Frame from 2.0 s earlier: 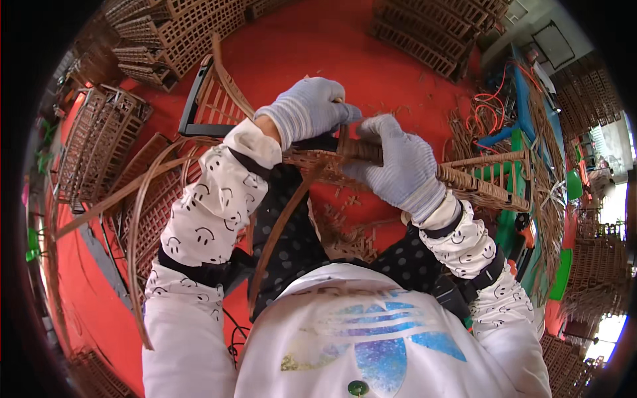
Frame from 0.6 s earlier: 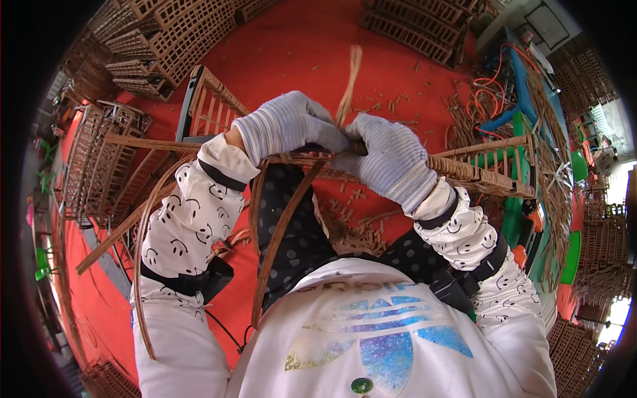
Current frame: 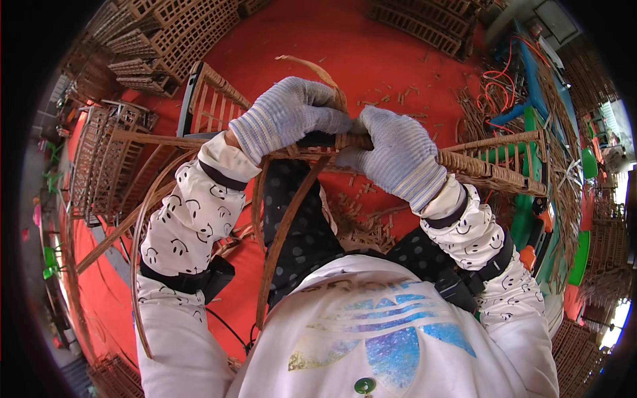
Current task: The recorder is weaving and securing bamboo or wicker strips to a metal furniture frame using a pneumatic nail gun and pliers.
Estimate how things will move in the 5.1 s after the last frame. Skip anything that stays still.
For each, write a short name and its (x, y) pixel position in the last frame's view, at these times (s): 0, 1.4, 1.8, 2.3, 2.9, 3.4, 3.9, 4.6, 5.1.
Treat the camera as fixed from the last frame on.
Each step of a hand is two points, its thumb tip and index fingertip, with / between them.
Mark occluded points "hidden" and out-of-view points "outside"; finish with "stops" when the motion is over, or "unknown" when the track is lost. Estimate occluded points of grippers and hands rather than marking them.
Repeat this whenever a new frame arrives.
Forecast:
metal furniture frame with woven wicker: (358, 154) (369, 157) (355, 152) (346, 152) (332, 155) (337, 154) (351, 158) (362, 148) (405, 143)
short brown wicker strip: (326, 78) (345, 77) (354, 75) (323, 82) (316, 104) (304, 117) (320, 154) (344, 85) (396, 75)
left hand: (339, 124)/(342, 121) (333, 125)/(339, 124) (332, 121)/(338, 118) (338, 99)/(336, 88) (349, 181)/(330, 146) (338, 169)/(340, 196) (327, 145)/(330, 124) (345, 105)/(336, 107) (402, 100)/(383, 104)
right hand: (342, 160)/(359, 133) (550, 209)/(563, 201) (362, 164)/(362, 119) (344, 152)/(346, 127) (346, 154)/(340, 128) (339, 152)/(341, 129) (329, 151)/(346, 132) (417, 159)/(442, 131) (468, 155)/(493, 143)

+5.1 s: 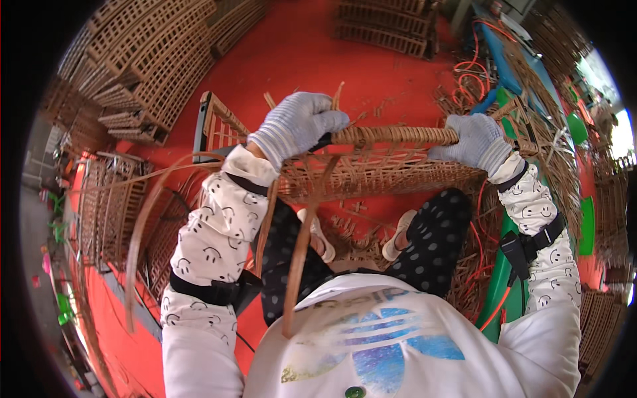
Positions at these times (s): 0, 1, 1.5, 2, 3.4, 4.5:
metal furniture frame with woven wicker: (363, 159) (407, 178) (396, 185) (392, 182) (414, 178) (444, 183)
orange pneumatic nail gun: hidden (551, 218) (523, 237) (505, 230) (555, 231) (538, 211)
short brown wicker strip: (337, 98) (396, 144) (397, 143) (402, 145) (401, 149) (383, 172)
left hand: (347, 120)/(333, 128) (400, 166)/(386, 175) (407, 167)/(391, 173) (414, 167)/(395, 177) (409, 182)/(400, 172) (382, 182)/(394, 163)
right hand: (431, 156)/(457, 136) (543, 219)/(546, 211) (503, 289)/(506, 266) (488, 281)/(480, 246) (548, 236)/(546, 231) (530, 287)/(549, 287)

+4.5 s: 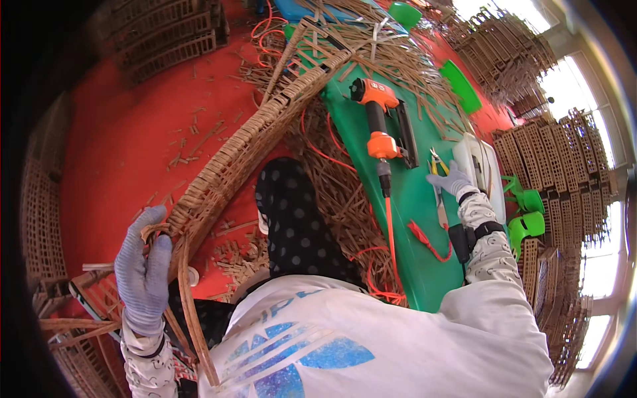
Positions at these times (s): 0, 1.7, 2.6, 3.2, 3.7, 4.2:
metal furniture frame with woven wicker: (219, 184) (166, 235) (183, 227) (151, 236) (149, 238) (153, 246)
long brown wicker strip: (192, 313) (192, 313) (192, 313) (192, 313) (156, 302) (96, 178)
left hand: (159, 240)/(158, 213) (144, 280)/(128, 248) (188, 267)/(174, 251) (100, 300)/(98, 296) (115, 299)/(123, 282) (69, 285)/(88, 292)
right hand: (432, 179)/(454, 165) (416, 142)/(430, 125) (223, 181)/(194, 145) (180, 185)/(176, 155) (140, 229)/(121, 204) (130, 199)/(135, 188)

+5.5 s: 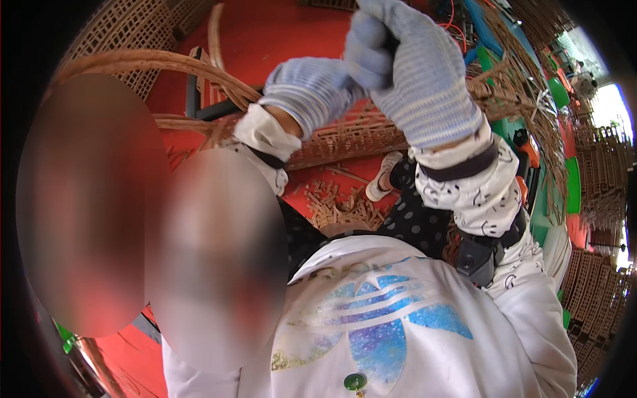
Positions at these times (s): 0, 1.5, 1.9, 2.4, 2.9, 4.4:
metal furniture frame with woven wicker: (353, 129) (312, 149) (309, 154) (305, 157) (305, 142) (379, 37)
left hand: (364, 81)/(341, 83) (284, 184)/(275, 192) (281, 184)/(274, 190) unknown
right hand: outside/(369, 37) (349, 160)/(339, 156) (352, 162)/(341, 162) (347, 167)/(339, 166) (339, 171)/(337, 172) (343, 89)/(338, 94)

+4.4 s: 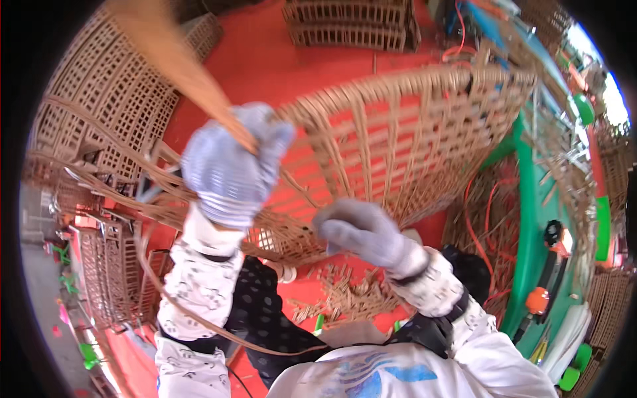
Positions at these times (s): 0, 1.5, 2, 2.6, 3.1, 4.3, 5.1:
metal furniture frame with woven wicker: (363, 164) (356, 332) (358, 350) (358, 356) (358, 356) (361, 336) (343, 305)
long brown wicker strip: hidden outside outside (272, 324) outside hidden hidden
left hand: (275, 123)/(262, 116) (375, 346)/(334, 332) (372, 357)/(333, 350) (377, 358)/(342, 351) (377, 357)/(338, 358) (327, 330)/(353, 306) (297, 379)/(287, 365)
right hand: (326, 232)/(324, 231) outside outside (294, 301)/(383, 375) outside (362, 327)/(356, 285) (337, 292)/(324, 263)

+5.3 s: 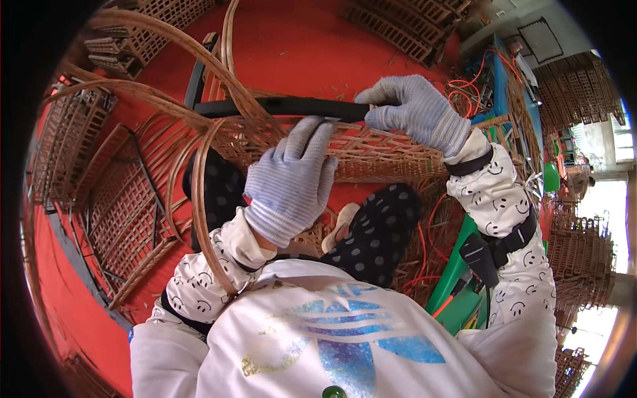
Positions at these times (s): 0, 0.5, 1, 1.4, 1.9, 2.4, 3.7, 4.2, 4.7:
metal furniture frame with woven wicker: (353, 144) (339, 140) (350, 147) (374, 166) (361, 164) (349, 140) (354, 168) (354, 169) (344, 160)
long brown wicker strip: hidden hidden (365, 150) (400, 145) (362, 112) hidden (351, 128) (330, 99) (322, 111)
left hand: (329, 161)/(329, 129) (324, 170)/(323, 158) (371, 164)/(374, 160) (379, 134)/(388, 133) (373, 95)/(358, 79) (331, 161)/(331, 129) (363, 98)/(349, 80) (344, 141)/(340, 123) (344, 163)/(336, 134)
right hand: (367, 121)/(360, 107) (365, 118)/(357, 104) (364, 130)/(356, 114) (367, 155)/(361, 120) (372, 147)/(378, 113) (365, 123)/(367, 106) (359, 165)/(371, 129) (360, 151)/(359, 130) (357, 157)/(355, 134)

